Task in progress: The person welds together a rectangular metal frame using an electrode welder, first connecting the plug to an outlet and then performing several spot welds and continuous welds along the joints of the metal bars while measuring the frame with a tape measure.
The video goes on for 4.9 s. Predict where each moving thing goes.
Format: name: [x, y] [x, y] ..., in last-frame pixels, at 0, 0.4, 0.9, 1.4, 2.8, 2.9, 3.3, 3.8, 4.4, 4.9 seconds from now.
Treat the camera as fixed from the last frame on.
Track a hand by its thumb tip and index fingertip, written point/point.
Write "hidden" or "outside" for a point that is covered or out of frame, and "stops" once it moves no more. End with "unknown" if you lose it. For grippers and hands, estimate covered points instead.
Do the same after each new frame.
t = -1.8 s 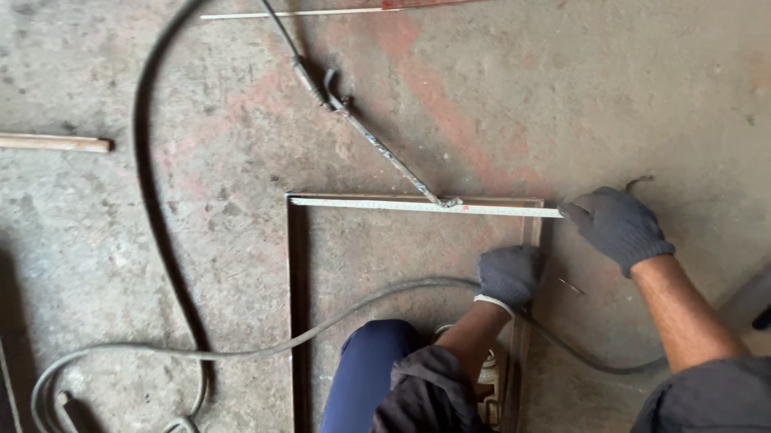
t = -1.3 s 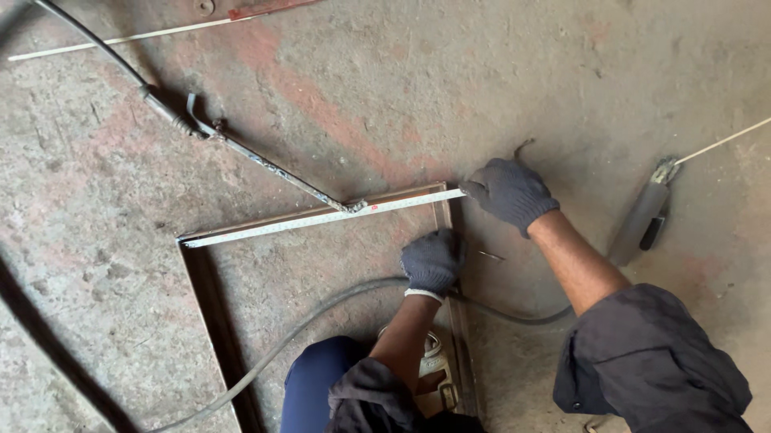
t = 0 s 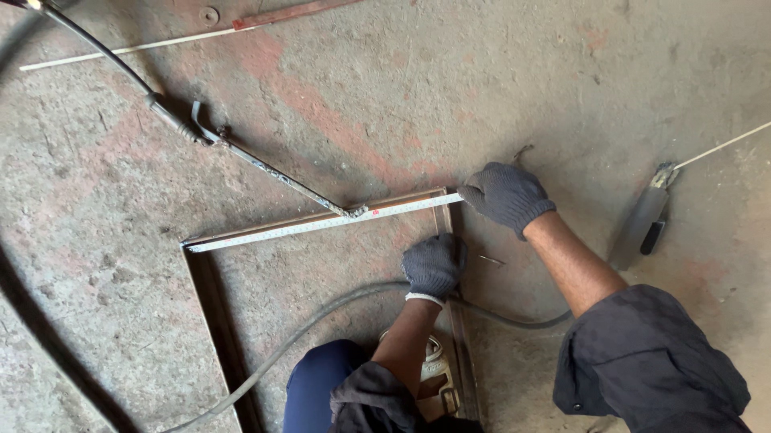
blue and white tape measure: [473, 195] [467, 195] [468, 195] [498, 211] [513, 249] stops
gray electrode holder with rod and cable: [646, 219] [646, 219] [646, 219] [646, 219] [646, 219] [646, 219] [646, 219] [607, 292] [599, 310] [592, 319]
left hand: [465, 240]/[450, 246] [463, 240]/[450, 247] [463, 241]/[450, 248] [452, 248]/[451, 248] [467, 236]/[452, 244] [467, 239]/[453, 248] [456, 248]/[455, 249] [467, 258]/[456, 258] outside outside
right hand: [461, 191]/[476, 192] [455, 191]/[470, 189] [455, 192]/[468, 191] [480, 213]/[494, 211] [433, 197]/[441, 191] [456, 183]/[467, 175] [602, 246]/[653, 232] [562, 314]/[614, 300] [519, 322]/[578, 301] [425, 319]/[460, 290]

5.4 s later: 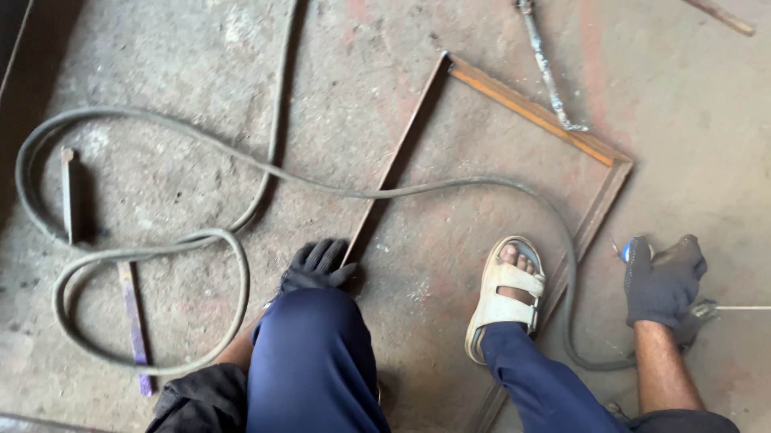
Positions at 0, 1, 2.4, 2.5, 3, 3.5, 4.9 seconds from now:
gray electrode holder with rod and cable: [692, 325] [692, 325] [715, 326] [724, 326] [769, 284] [690, 281] [677, 272]
left hand: [337, 278]/[353, 265] [344, 277]/[358, 261] [626, 244]/[602, 240] [625, 243]/[602, 238] [600, 243]/[587, 236] [605, 242]/[588, 236] [612, 243]/[590, 236]
right hand: [634, 239]/[687, 237] [656, 224]/[712, 220] [708, 312]/[734, 328] [719, 314]/[746, 331] [770, 285]/outside [724, 282]/[694, 284] [705, 272]/[686, 280]

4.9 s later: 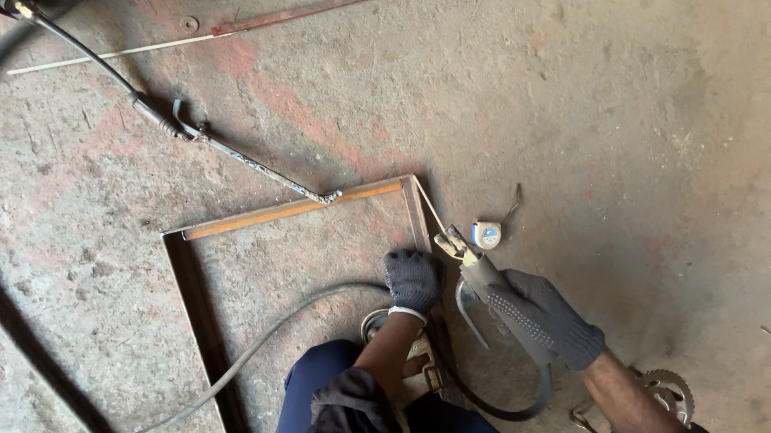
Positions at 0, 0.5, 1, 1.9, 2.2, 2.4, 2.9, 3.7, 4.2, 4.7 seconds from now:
gray electrode holder with rod and cable: [488, 284] [489, 279] [493, 275] [410, 292] [392, 280] [394, 280] [397, 281] [501, 265] [505, 271] [498, 266]
right hand: [492, 293]/[488, 303] [492, 289]/[485, 295] [498, 284]/[487, 289] [421, 309]/[423, 314] [399, 296]/[394, 290] [391, 318]/[388, 320] [405, 289]/[405, 302] [508, 275]/[489, 279] [515, 281]/[496, 283] [504, 273]/[488, 279]

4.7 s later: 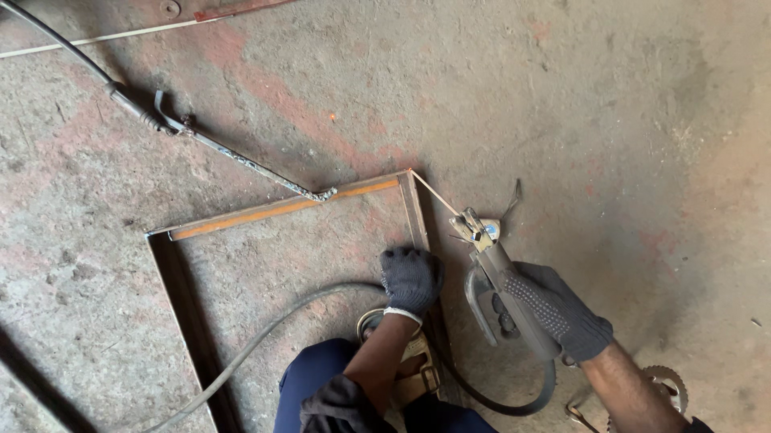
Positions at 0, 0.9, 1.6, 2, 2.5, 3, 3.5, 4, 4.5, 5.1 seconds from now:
blue and white tape measure: [488, 230] [488, 230] [488, 230] [488, 230] [488, 230] [488, 230] [488, 230] [488, 230] [483, 240] [439, 305]
gray electrode holder with rod and cable: [500, 268] [499, 266] [499, 262] [509, 249] [490, 272] [489, 272] [493, 269] [559, 207] [540, 213] [540, 213]
left hand: [441, 263]/[421, 263] [433, 265]/[423, 262] [436, 265]/[424, 262] [439, 266]/[423, 258] [441, 265]/[422, 260] [437, 265]/[423, 263] [433, 278]/[425, 277] [441, 268]/[426, 264] [420, 272]/[412, 279] [357, 384]/[367, 356]
right hand: [506, 276]/[489, 281] [508, 282]/[494, 285] [509, 270]/[498, 280] [512, 263]/[509, 268] [494, 281]/[489, 288] [493, 281]/[487, 292] [518, 288]/[514, 292] [546, 221]/[575, 197] [473, 248]/[473, 224] [463, 299]/[428, 289]

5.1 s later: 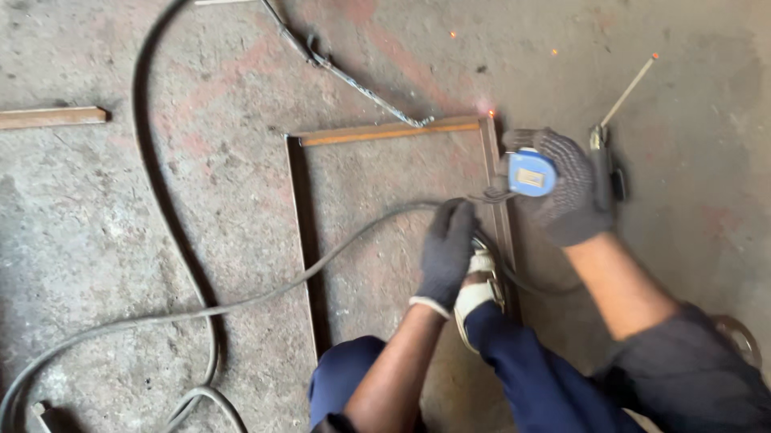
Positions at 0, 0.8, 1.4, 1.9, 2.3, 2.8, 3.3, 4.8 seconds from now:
blue and white tape measure: [531, 173] [515, 238] hidden hidden hidden hidden hidden hidden
gray electrode holder with rod and cable: [604, 168] [604, 168] [604, 168] [604, 168] [600, 170] [596, 173] [631, 288] [623, 418]
left hand: [470, 207]/[471, 204] [493, 233]/[506, 243] [669, 321]/[673, 313] [534, 284]/[522, 274] [499, 290]/[486, 260] [490, 282]/[481, 267] [505, 310]/[500, 286] outside
right hand: [560, 144]/[531, 140] [519, 242]/[528, 200] [709, 362]/[716, 311] [658, 245]/[668, 233] [609, 201]/[643, 179] [594, 201]/[626, 184] [657, 345]/[665, 327] outside

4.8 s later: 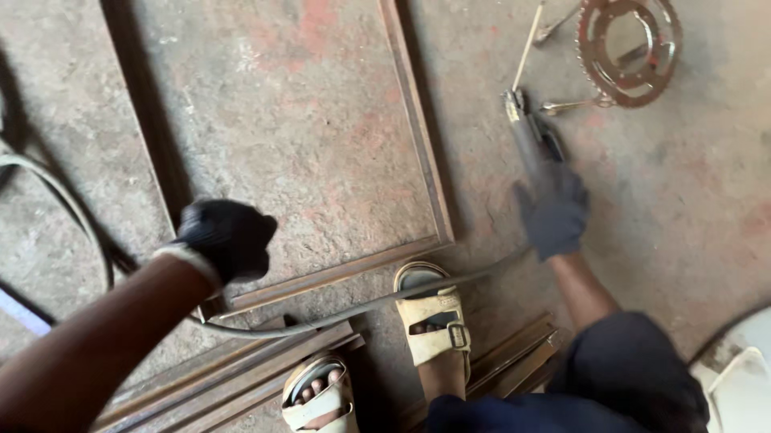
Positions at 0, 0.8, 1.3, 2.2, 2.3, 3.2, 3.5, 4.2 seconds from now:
blue and white tape measure: hidden hidden hidden [459, 190] [511, 179] [465, 273] [454, 296] [484, 267]
left hand: [255, 258]/[255, 243] [322, 184]/[315, 181] [368, 162]/[367, 155] [468, 134]/[479, 129] [517, 122]/[526, 105] [347, 130]/[352, 120] [376, 219]/[371, 236] [427, 175]/[391, 167]
right hand: [508, 194]/[533, 172] [420, 260]/[422, 251] [338, 392]/[346, 350] [458, 196]/[457, 174] [497, 183]/[494, 161] [453, 286]/[451, 251] [406, 283]/[400, 265] [463, 265]/[460, 266]

